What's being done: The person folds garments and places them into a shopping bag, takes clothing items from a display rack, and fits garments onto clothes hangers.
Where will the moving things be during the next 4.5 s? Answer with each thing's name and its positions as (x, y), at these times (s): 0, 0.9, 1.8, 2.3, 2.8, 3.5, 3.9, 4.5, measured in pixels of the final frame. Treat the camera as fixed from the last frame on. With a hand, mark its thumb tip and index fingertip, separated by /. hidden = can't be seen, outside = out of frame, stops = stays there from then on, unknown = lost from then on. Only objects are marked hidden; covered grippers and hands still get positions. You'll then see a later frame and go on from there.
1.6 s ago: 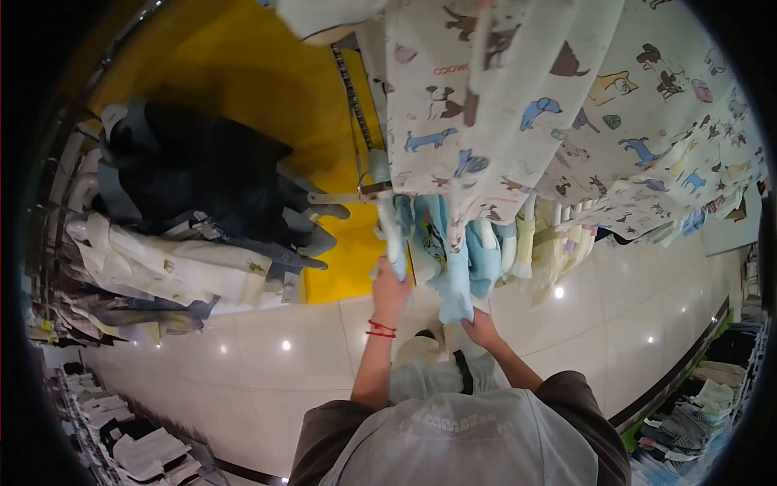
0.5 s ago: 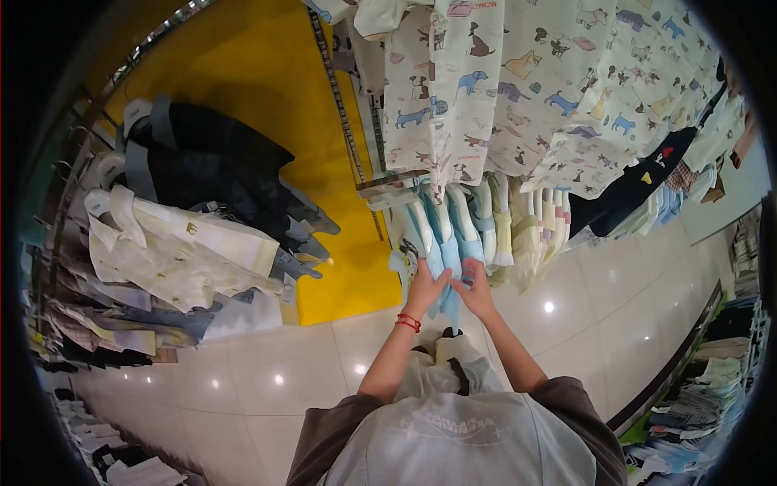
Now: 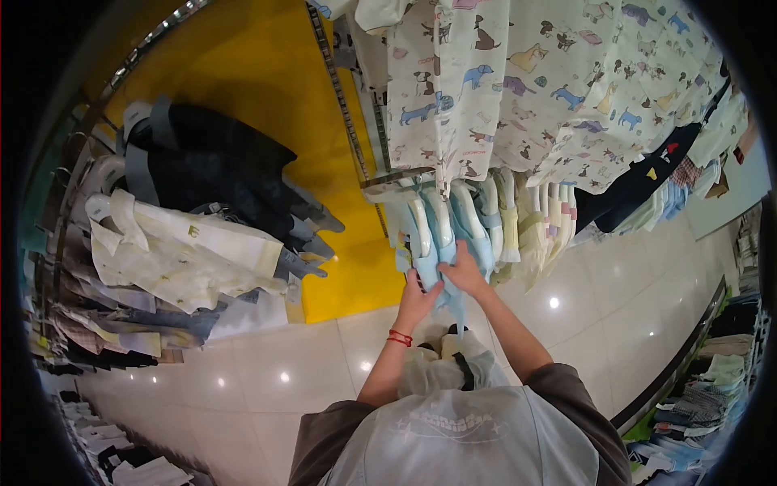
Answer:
light blue top on white hanger: (446, 243) (461, 216) (454, 232) (454, 232) (454, 232) (454, 232) (458, 221) (444, 227)
light blue top on white hanger: (477, 237) (488, 240) (487, 240) (489, 239) (481, 243) (469, 237) (469, 234) (461, 234)
left hand: (441, 283)/(426, 269) (467, 261)/(460, 229) (460, 277)/(457, 266) (460, 258)/(456, 243) (475, 257)/(482, 261) (433, 269)/(425, 265) (458, 243)/(438, 215) (447, 244)/(427, 225)
right hand: (439, 263)/(454, 244) (494, 241)/(504, 235) (497, 254)/(508, 243) (494, 260)/(508, 247) (467, 266)/(469, 254) (463, 252)/(471, 233) (463, 246)/(473, 230) (453, 259)/(466, 241)

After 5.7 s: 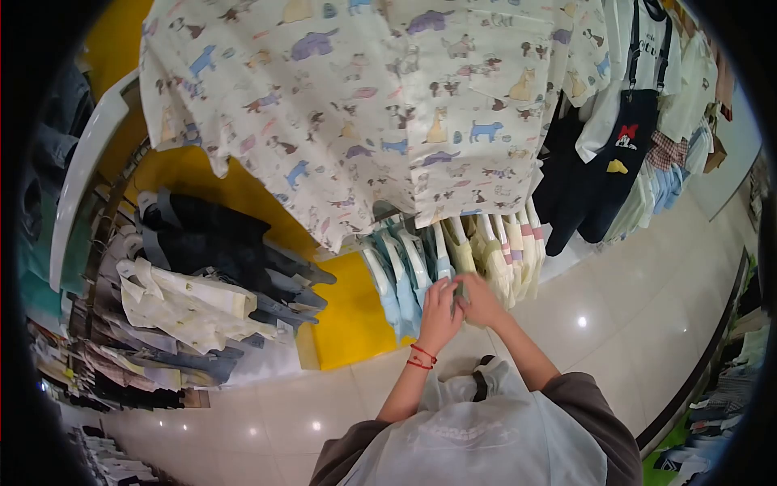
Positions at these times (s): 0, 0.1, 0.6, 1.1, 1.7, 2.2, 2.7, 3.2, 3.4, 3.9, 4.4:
light blue top on white hanger: (420, 273) (420, 273) (417, 272) (432, 280) (444, 270) stops
pale yellow top and olive shorts set on hanger: (461, 255) (469, 261) (487, 265) (501, 264) (484, 266) (468, 263) (464, 265) (466, 266) (465, 266) (468, 260) (465, 270)
left hand: (458, 307)/(454, 284) (462, 298)/(455, 276) (454, 299)/(447, 276) (468, 309)/(454, 289) (495, 297)/(472, 279) (467, 277)/(454, 274) (463, 285)/(451, 284) (467, 283)/(457, 284) (468, 285)/(452, 283) (477, 270)/(463, 267) (474, 273)/(463, 269)
right hand: (458, 299)/(459, 279) (471, 285)/(477, 259) (500, 252)/(504, 238) (517, 245)/(520, 231) (480, 262)/(480, 239) (503, 249)/(492, 239) (503, 248)/(498, 239) (500, 258)/(498, 246) (493, 259)/(492, 245) (471, 255)/(471, 244) (457, 269)/(456, 257)

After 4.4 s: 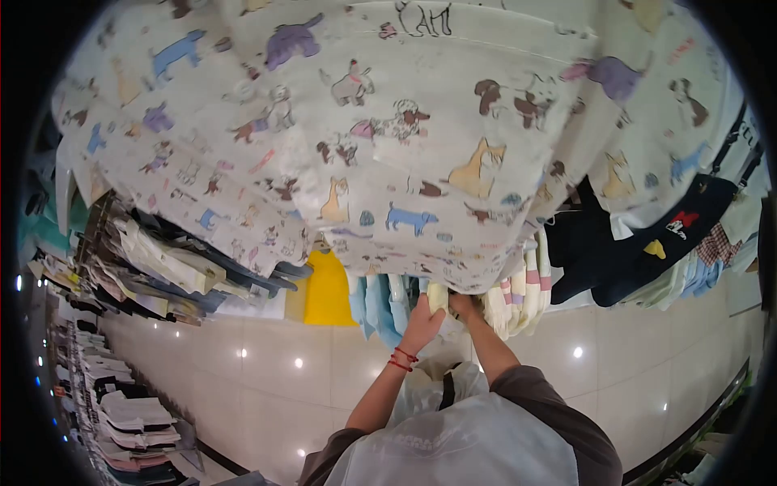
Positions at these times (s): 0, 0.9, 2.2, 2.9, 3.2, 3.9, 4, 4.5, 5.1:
pale yellow top and olive shorts set on hanger: (438, 299) (435, 305) (470, 375) (454, 396) (433, 386) (420, 398) (424, 398) (413, 390) (432, 412)
left hand: (441, 309)/(433, 300) (442, 322)/(437, 310) (468, 401)/(463, 379) (428, 374)/(442, 374) (401, 364)/(416, 357) (408, 391)/(414, 369) (408, 392)/(410, 366) (398, 385)/(403, 349) (388, 419)/(393, 369)
right hand: (440, 287)/(446, 272) (440, 304)/(448, 291) (484, 401)/(487, 356) (481, 383)/(478, 362) (479, 383)/(479, 358) (476, 389)/(472, 375) (476, 389)/(471, 375) (482, 378)/(479, 366) (490, 382)/(494, 359)

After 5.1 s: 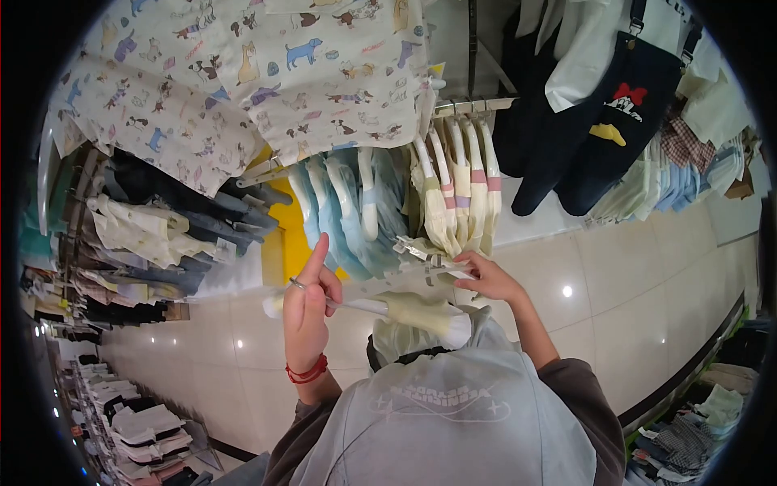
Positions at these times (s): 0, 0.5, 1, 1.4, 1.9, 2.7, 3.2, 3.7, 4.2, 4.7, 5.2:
pale yellow top and olive shorts set on hanger: (388, 310) (385, 315) (370, 318) (358, 318) (283, 292) (314, 306) (316, 306) (323, 307) (326, 296) (325, 292) (334, 297)
left hand: (313, 283)/(322, 239) (323, 286)/(327, 250) (321, 311)/(308, 267) (330, 335)/(306, 271) (328, 305)/(311, 239) (260, 301)/(249, 248) (268, 305)/(253, 250) (276, 310)/(256, 253) (275, 297)/(253, 242) (279, 286)/(257, 228) (297, 294)/(286, 237)
right hand: (456, 284)/(457, 261) (434, 311)/(433, 295) (422, 301)/(427, 281) (419, 305)/(423, 276) (344, 320)/(330, 276) (349, 307)/(344, 272) (354, 300)/(349, 288) (368, 288)/(370, 279) (382, 285)/(386, 276) (390, 266)/(394, 256) (395, 261)/(401, 247)

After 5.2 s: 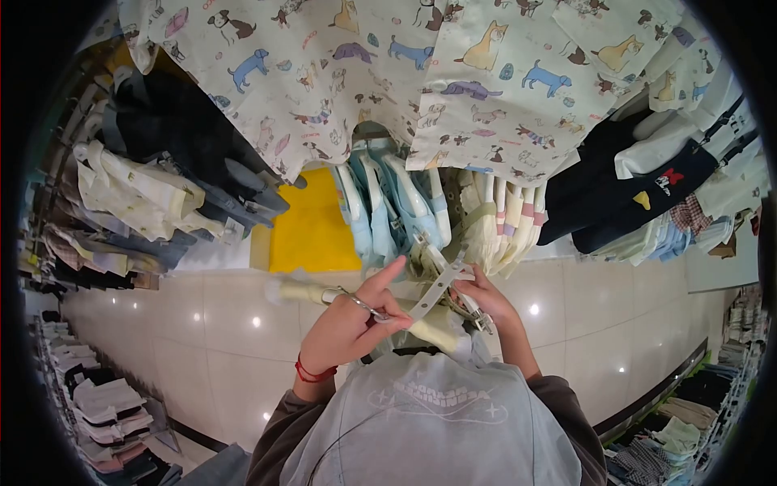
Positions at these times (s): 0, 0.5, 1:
pale yellow top and olive shorts set on hanger: (407, 320) (439, 332) (461, 338)
left hand: (401, 325)/(398, 258) (451, 339)/(455, 291) (483, 346)/(476, 354)
right hand: (456, 283)/(456, 267) (489, 292)/(471, 271) (491, 323)/(483, 302)

